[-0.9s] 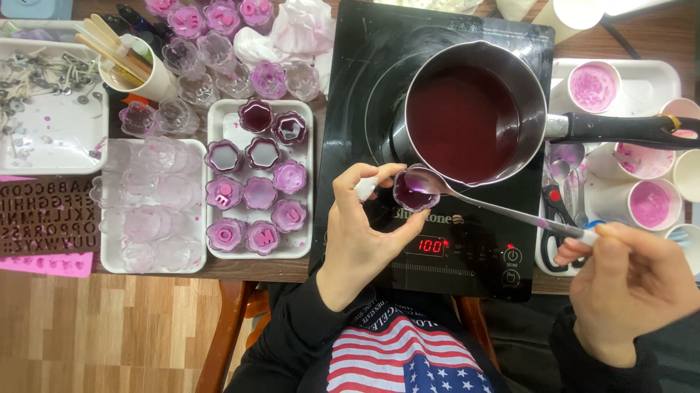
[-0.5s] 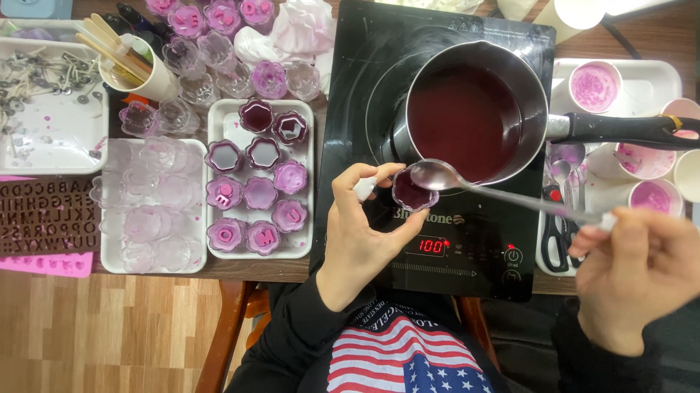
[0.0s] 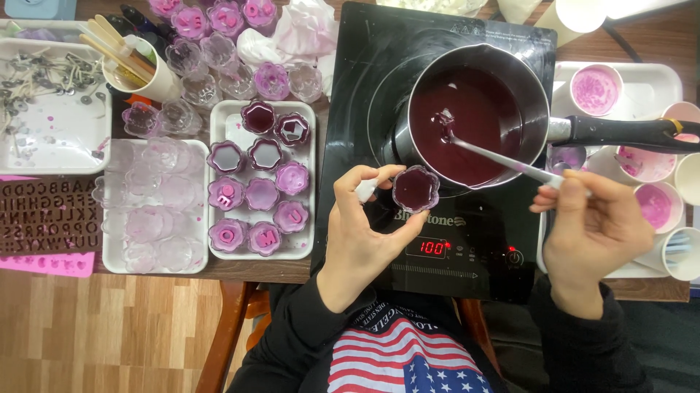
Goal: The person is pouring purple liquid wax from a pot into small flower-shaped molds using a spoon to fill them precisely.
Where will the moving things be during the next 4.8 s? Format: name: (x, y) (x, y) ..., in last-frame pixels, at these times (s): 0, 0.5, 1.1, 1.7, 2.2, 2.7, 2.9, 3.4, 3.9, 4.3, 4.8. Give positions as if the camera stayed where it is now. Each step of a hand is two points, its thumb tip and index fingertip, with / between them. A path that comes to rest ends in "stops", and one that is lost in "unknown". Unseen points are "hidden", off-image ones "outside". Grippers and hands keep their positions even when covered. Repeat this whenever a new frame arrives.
long metal spoon with white handle tip: (512, 164) (489, 150) (516, 156) (499, 195) (503, 211) (525, 160) (507, 147) (492, 152) (505, 145) (516, 163) (502, 194)
right hand: (572, 177)/(569, 180) (579, 166)/(569, 171) (622, 178)/(610, 187) (604, 204)/(592, 207) (615, 243)/(616, 242) (640, 187)/(626, 197) (608, 168)/(598, 171) (573, 162)/(564, 168) (602, 171)/(594, 179) (626, 179)/(610, 187) (609, 204)/(598, 212)

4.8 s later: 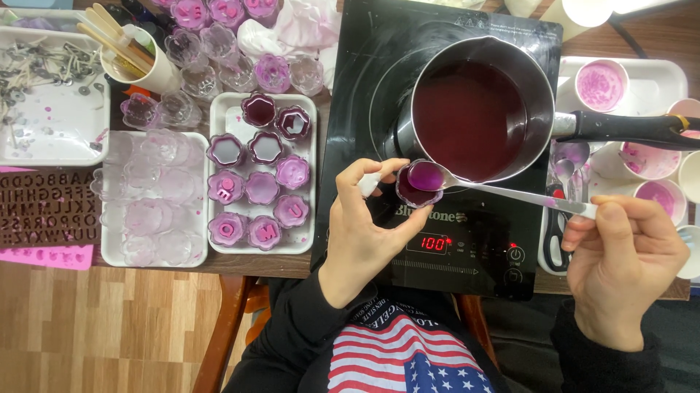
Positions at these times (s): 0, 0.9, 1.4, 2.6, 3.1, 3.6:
long metal spoon with white handle tip: (503, 192) (517, 180) (511, 139) (496, 135) stops
clear flower-shaped mold: (419, 184) (417, 184) (414, 184) (353, 185) (303, 161) (275, 140)
left hand: (428, 204)/(379, 163) (428, 206)/(377, 162) (424, 206)/(371, 165) (372, 206)/(301, 170) (331, 176)/(257, 150) (306, 164)/(235, 135)
right hand: (611, 204)/(601, 211) (629, 195)/(618, 204) (606, 164)/(595, 170) (362, 207)/(380, 138) (302, 189)/(291, 107) (270, 167)/(257, 86)

